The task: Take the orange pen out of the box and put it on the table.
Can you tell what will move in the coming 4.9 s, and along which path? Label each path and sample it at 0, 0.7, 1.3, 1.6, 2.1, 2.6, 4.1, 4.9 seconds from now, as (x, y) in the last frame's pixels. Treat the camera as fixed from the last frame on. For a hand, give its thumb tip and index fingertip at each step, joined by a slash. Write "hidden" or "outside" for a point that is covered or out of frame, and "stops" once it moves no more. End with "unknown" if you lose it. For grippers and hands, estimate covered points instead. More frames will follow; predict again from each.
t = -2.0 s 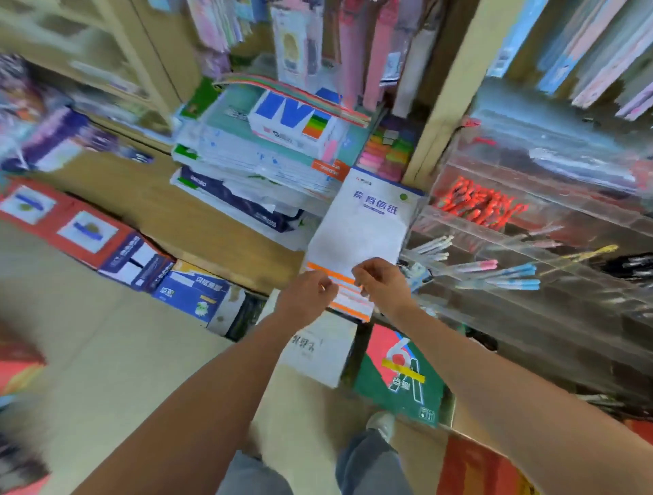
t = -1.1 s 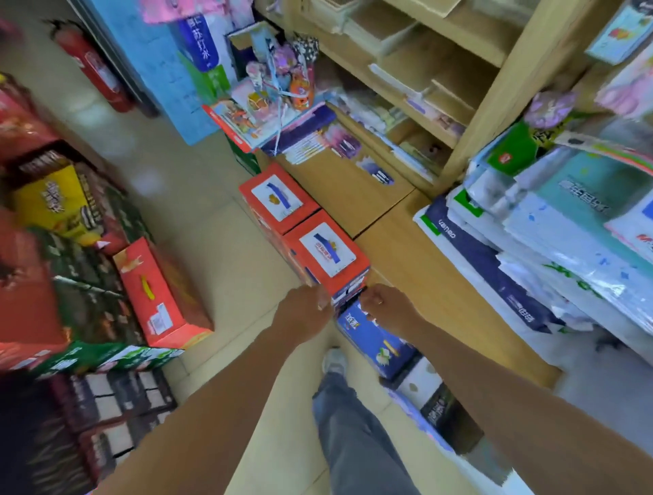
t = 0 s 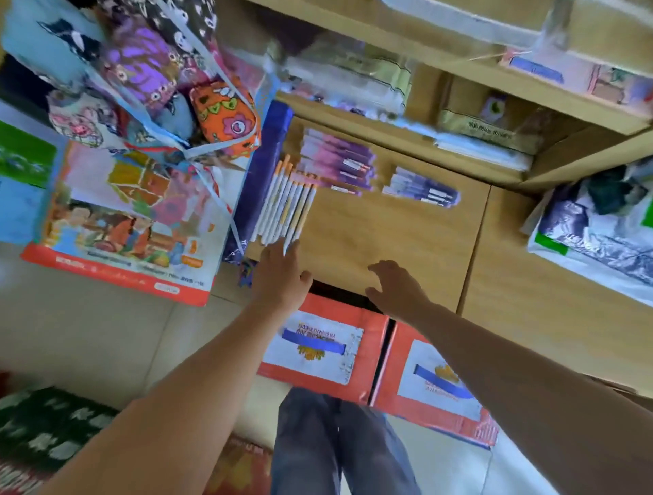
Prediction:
bunch of orange-capped white pens: (276, 202) (282, 187) (287, 188) (290, 198) (293, 204) (288, 202) (268, 208) (326, 217)
bunch of orange-capped white pens: (296, 209) (296, 209) (296, 209) (319, 217) (328, 219) (327, 218) (301, 222) (372, 241)
left hand: (304, 265)/(294, 235) (287, 227)/(273, 198) (292, 221)/(272, 192) (301, 224)/(278, 206) (309, 223)/(283, 226) (294, 218)/(280, 217) (277, 218)/(270, 220) (327, 236)/(328, 237)
right hand: (369, 286)/(369, 264) (335, 191)/(342, 184) (363, 197)/(368, 190) (318, 207)/(337, 213) (324, 225)/(338, 214) (325, 228)/(338, 215) (295, 227)/(306, 224) (362, 239)/(365, 248)

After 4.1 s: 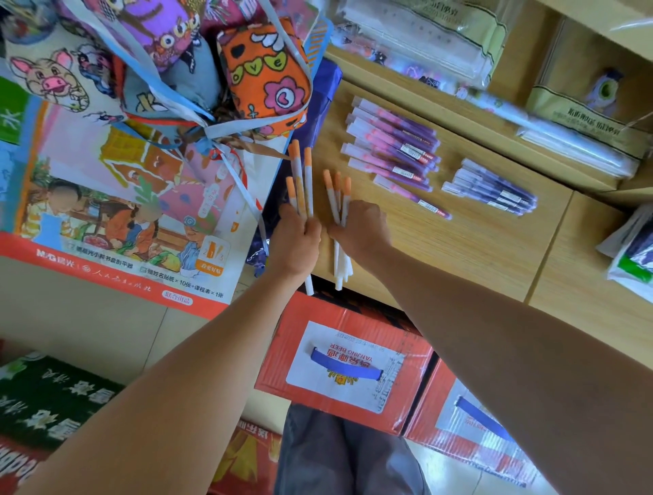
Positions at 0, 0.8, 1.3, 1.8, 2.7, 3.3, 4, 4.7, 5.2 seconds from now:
bunch of orange-capped white pens: (301, 199) (382, 227) (632, 400) outside outside outside outside outside outside
bunch of orange-capped white pens: (340, 219) (478, 286) outside outside outside outside outside outside hidden
left hand: (315, 216)/(303, 215) (385, 254)/(388, 257) (644, 452)/(644, 452) outside outside outside outside outside outside
right hand: (332, 225)/(344, 221) (427, 260)/(430, 272) outside outside outside outside outside outside outside

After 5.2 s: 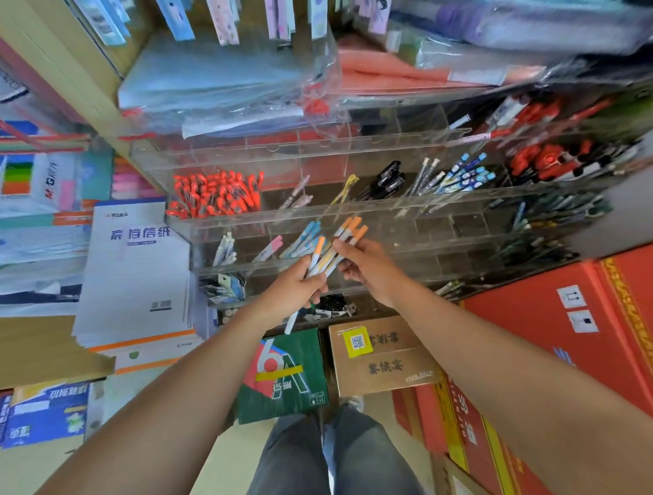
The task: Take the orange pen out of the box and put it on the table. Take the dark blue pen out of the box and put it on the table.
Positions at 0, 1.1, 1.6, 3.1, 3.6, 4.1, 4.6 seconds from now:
bunch of orange-capped white pens: (326, 259) (345, 240) (344, 235) (344, 235) hidden hidden hidden
left hand: (324, 272)/(327, 264) (300, 258)/(312, 256) (338, 259)/(343, 254) (237, 312)/(243, 299) outside outside outside
right hand: (333, 244)/(332, 248) (351, 231)/(353, 229) (347, 237)/(345, 237) (277, 300)/(273, 298) outside outside outside

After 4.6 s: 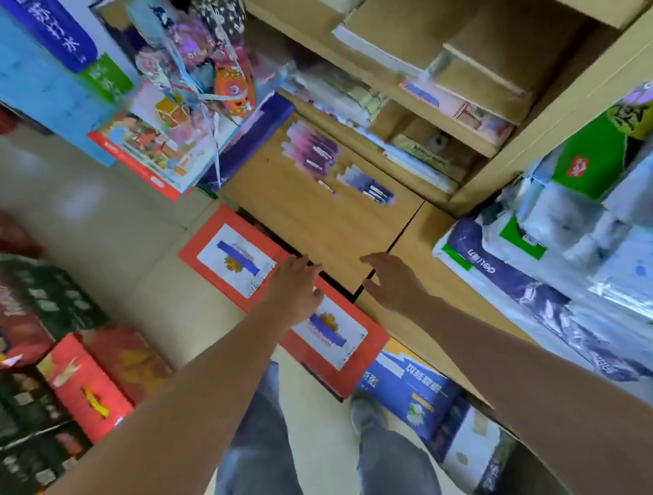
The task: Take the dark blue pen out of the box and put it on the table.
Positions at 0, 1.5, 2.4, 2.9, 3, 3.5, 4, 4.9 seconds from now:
bunch of dark blue pens: (366, 185) (357, 185) (343, 214) (365, 265) (376, 282) (537, 470) outside outside
left hand: (321, 282)/(320, 257) (309, 196)/(327, 170) (358, 201)/(349, 214) (371, 251)/(372, 258) (384, 268)/(386, 276) (550, 421)/(554, 436) outside outside
right hand: (365, 278)/(362, 255) (362, 202)/(374, 184) (335, 213)/(334, 213) (368, 253)/(362, 266) (379, 272)/(375, 286) (560, 469)/(541, 468) outside outside

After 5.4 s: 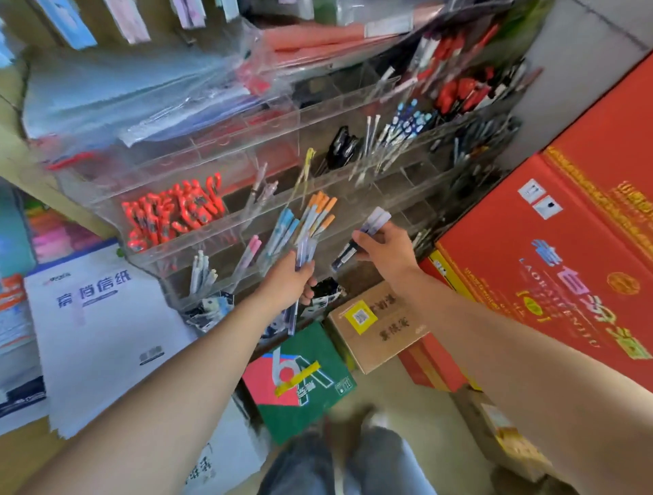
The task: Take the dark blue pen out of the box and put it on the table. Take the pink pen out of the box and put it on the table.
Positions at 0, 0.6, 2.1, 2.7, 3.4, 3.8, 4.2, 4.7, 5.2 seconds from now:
bunch of dark blue pens: (332, 257) (355, 198) (371, 189) (351, 202) (341, 204) (341, 204) hidden hidden hidden
left hand: (312, 261)/(313, 263) (319, 235)/(323, 239) (359, 222)/(343, 210) (343, 231)/(325, 219) (318, 244)/(321, 244) (177, 395)/(188, 393) outside outside outside
right hand: (353, 234)/(357, 235) (350, 200)/(354, 199) (378, 168)/(382, 169) (349, 197)/(351, 193) (335, 211)/(334, 213) (209, 364)/(207, 374) outside outside outside

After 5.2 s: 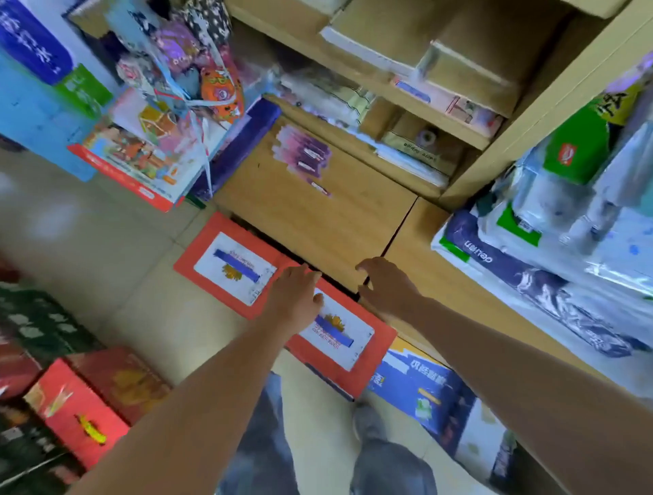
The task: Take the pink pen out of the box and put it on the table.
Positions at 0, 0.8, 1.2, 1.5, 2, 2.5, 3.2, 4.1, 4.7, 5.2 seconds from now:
bunch of pink-purple pens: (299, 163) (299, 163) (293, 161) (291, 168) (281, 178) (265, 176) (255, 179) (255, 186) (263, 184) (299, 203)
bunch of pink-purple pens: (305, 146) (305, 146) (305, 146) (305, 146) (305, 146) (305, 146) (296, 147) (293, 173) (318, 179) (347, 215)
left hand: (320, 288)/(317, 265) (265, 207)/(274, 196) (270, 190)/(280, 176) (270, 184)/(279, 168) (264, 190)/(263, 182) (275, 175)/(275, 179) (260, 169)/(260, 169) (261, 176)/(260, 175) (270, 176)/(270, 177) (308, 199)/(308, 200)
right hand: (361, 282)/(357, 263) (312, 200)/(318, 187) (302, 177)/(308, 154) (298, 187)/(306, 163) (282, 195)/(293, 186) (268, 193)/(277, 188) (293, 159)/(305, 138) (285, 177)/(303, 178) (308, 175)/(306, 184) (338, 206)/(333, 215)

